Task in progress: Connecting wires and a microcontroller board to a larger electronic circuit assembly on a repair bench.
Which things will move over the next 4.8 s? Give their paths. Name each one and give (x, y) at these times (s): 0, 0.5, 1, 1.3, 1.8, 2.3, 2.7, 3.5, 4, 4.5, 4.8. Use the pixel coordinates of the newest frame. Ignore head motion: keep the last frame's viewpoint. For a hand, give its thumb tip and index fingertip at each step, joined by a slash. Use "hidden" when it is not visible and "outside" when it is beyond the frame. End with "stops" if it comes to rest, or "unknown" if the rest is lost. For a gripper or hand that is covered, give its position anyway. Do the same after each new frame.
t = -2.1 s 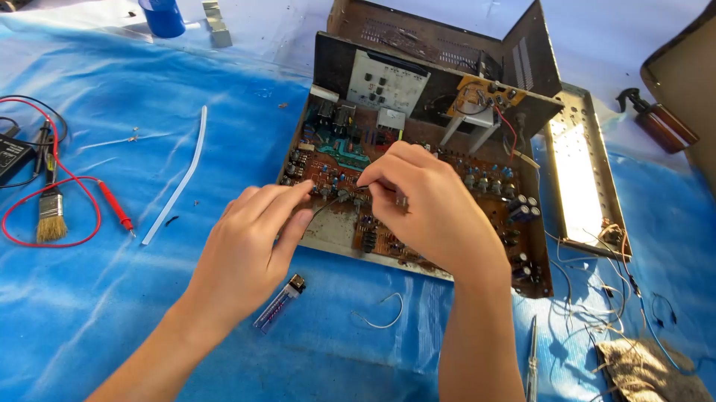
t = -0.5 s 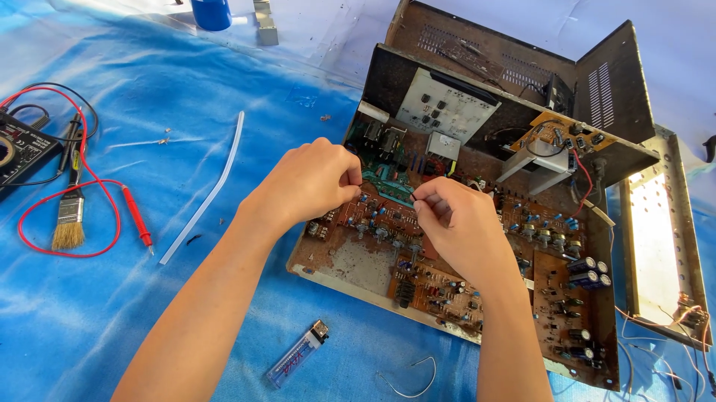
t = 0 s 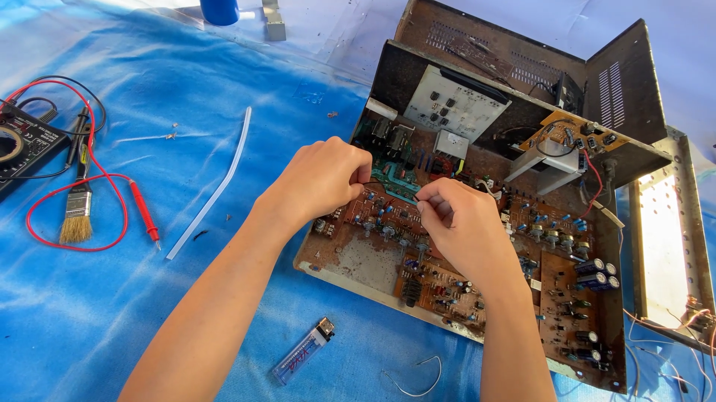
short dark insulated wire: (396, 186) (399, 184) (391, 188) (389, 189) (392, 189) (392, 188) (398, 186) (393, 189) (390, 195) (406, 167) (436, 174)
left hand: (356, 188)/(358, 187) (359, 190)/(365, 188) (361, 182)/(364, 185) (359, 182)/(362, 187) (361, 181)/(366, 185) (362, 177)/(366, 183) (363, 179)/(367, 183) (363, 177)/(366, 179) (359, 179)/(364, 178) (372, 164)/(377, 165) (422, 170)/(424, 171)
right hand: (429, 206)/(417, 206) (429, 204)/(420, 202) (415, 201)/(411, 197) (412, 205)/(407, 202) (415, 201)/(411, 200) (415, 199)/(412, 198) (423, 197)/(420, 195) (419, 200)/(413, 196) (418, 203)/(412, 197) (425, 189)/(425, 186) (455, 180)/(445, 175)

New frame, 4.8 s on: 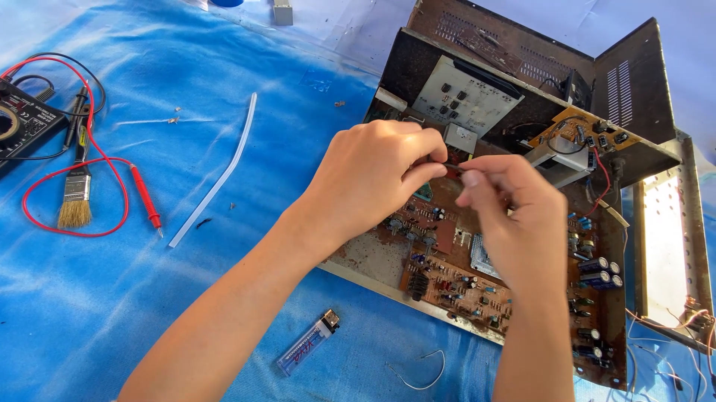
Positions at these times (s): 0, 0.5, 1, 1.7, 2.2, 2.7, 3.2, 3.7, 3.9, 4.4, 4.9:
short dark insulated wire: (453, 168) (483, 176) (496, 168) (502, 170) (513, 182) (504, 191) (504, 194) (492, 195) (485, 196) (470, 195) (444, 161)
left hand: (439, 164)/(440, 165) (467, 167)/(444, 167) (486, 168)/(479, 162) (490, 164)/(473, 171) (466, 167)/(467, 167) (459, 171)/(453, 178) (457, 172)/(452, 180) (447, 181)/(427, 195) (442, 176)/(420, 190) (439, 176)/(434, 185) (404, 136)/(406, 146)
right hand: (472, 174)/(461, 169) (493, 195)/(490, 180) (500, 174)/(492, 174) (508, 173)/(502, 172) (502, 172)/(495, 173) (487, 177)/(478, 176) (484, 180)/(475, 180) (469, 183)/(465, 182) (465, 185)/(458, 183) (454, 190)/(448, 188) (460, 208)/(450, 219)

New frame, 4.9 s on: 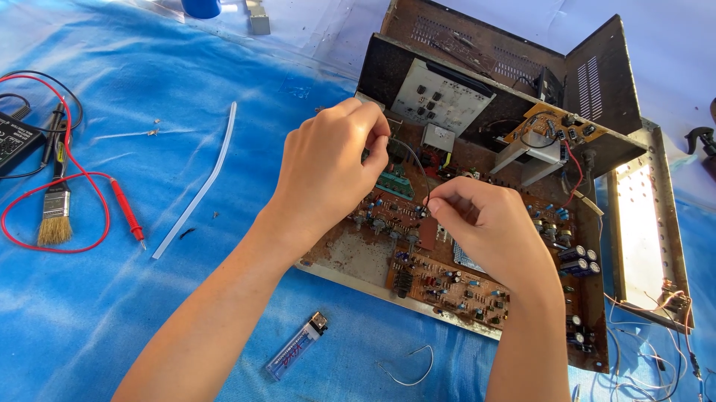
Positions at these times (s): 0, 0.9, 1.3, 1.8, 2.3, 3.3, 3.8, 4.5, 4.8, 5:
short dark insulated wire: (417, 159) (496, 123) (510, 121) (512, 130) (489, 125) (380, 185) (379, 184) (382, 184) (381, 181) (382, 176)
left hand: (377, 137)/(379, 145) (431, 176)/(423, 193) (437, 174)/(428, 191) (439, 154)/(448, 167) (427, 172)/(433, 174) (349, 171)/(347, 181) (345, 180)/(345, 185) (343, 184)/(345, 187) (347, 185)/(350, 183) (363, 186)/(363, 182)
right hand: (436, 204)/(428, 214) (469, 166)/(456, 170) (478, 162)/(464, 164) (465, 164)/(456, 159) (458, 166)/(446, 165) (404, 191)/(397, 190) (402, 190)/(395, 187) (408, 183)/(398, 179) (406, 189)/(394, 187) (403, 186)/(392, 182)

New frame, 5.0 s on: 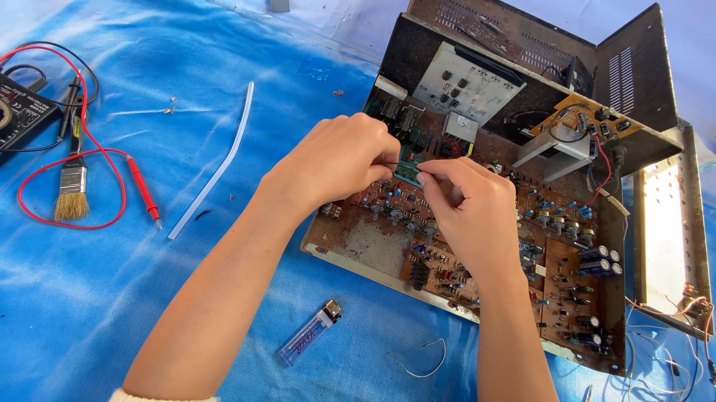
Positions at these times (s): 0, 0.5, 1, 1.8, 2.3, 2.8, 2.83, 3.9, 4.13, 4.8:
short dark insulated wire: (406, 165) (424, 156) (395, 170) (393, 166) (391, 173) (390, 73) (391, 73) (408, 83) (409, 84) (401, 78)
left hand: (385, 174)/(385, 170) (401, 168)/(397, 163) (378, 173)/(376, 171) (373, 165)/(369, 165) (376, 159)/(370, 157) (396, 103)/(393, 105) (396, 104)/(393, 106) (404, 118)/(399, 119) (405, 119)/(400, 119) (401, 114)/(394, 113)
right hand: (429, 176)/(418, 172) (452, 161)/(447, 152) (415, 189)/(411, 173) (412, 191)/(408, 173) (411, 203)/(406, 188) (498, 184)/(497, 164) (493, 192)/(491, 171) (445, 209)/(445, 205) (444, 209)/(446, 201) (346, 227)/(362, 193)

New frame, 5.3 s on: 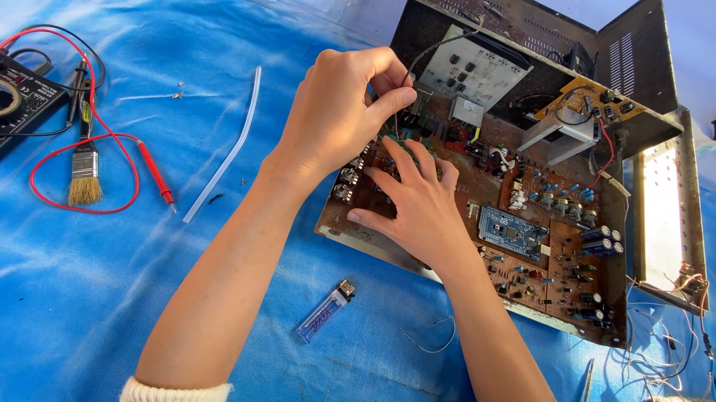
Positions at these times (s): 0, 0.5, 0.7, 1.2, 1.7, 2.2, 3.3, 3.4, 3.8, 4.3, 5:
short dark insulated wire: (418, 57) (415, 57) (417, 56) (498, 142) (537, 141) (558, 144) (560, 163) (533, 228) (462, 398) stops
left hand: (414, 96)/(404, 95) (415, 93)/(405, 95) (415, 95)/(405, 97) (473, 158)/(464, 156) (486, 149)/(485, 146) (489, 149)/(481, 151) (477, 151)/(478, 156) (464, 219)/(457, 228) (486, 293)/(493, 296) (511, 299)/(495, 247) (512, 299)/(493, 248)
right hand: (353, 213)/(371, 176) (354, 213)/(369, 175) (385, 200)/(398, 146) (545, 129)/(524, 123) (570, 150)/(583, 156) (607, 168)/(618, 169) (675, 164)/(648, 177) outside/(714, 179) (547, 232)/(538, 229) (530, 244)/(524, 242) (523, 240)/(525, 240)

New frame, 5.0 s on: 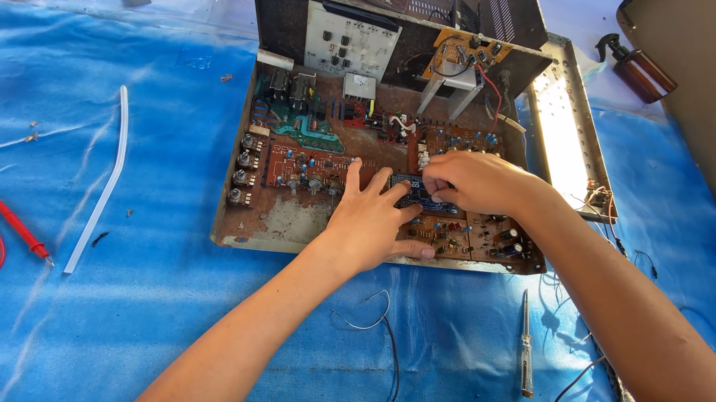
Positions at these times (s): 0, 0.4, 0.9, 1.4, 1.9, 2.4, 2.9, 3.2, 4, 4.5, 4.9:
left hand: (434, 256)/(414, 213) (433, 255)/(415, 212) (433, 257)/(414, 213) (433, 258)/(415, 214) (432, 258)/(414, 214) (431, 259)/(413, 214) (432, 258)/(414, 214) (433, 259)/(415, 214) (424, 283)/(413, 213) stops
right hand: (435, 198)/(437, 197) (436, 196)/(436, 197) (438, 197)/(443, 199) (437, 197)/(444, 196) (434, 195)/(434, 196) (434, 196)/(435, 195) (437, 196)/(428, 191) (436, 197)/(426, 189) (441, 193)/(434, 189) (438, 194)/(427, 190) (439, 192)/(425, 182)

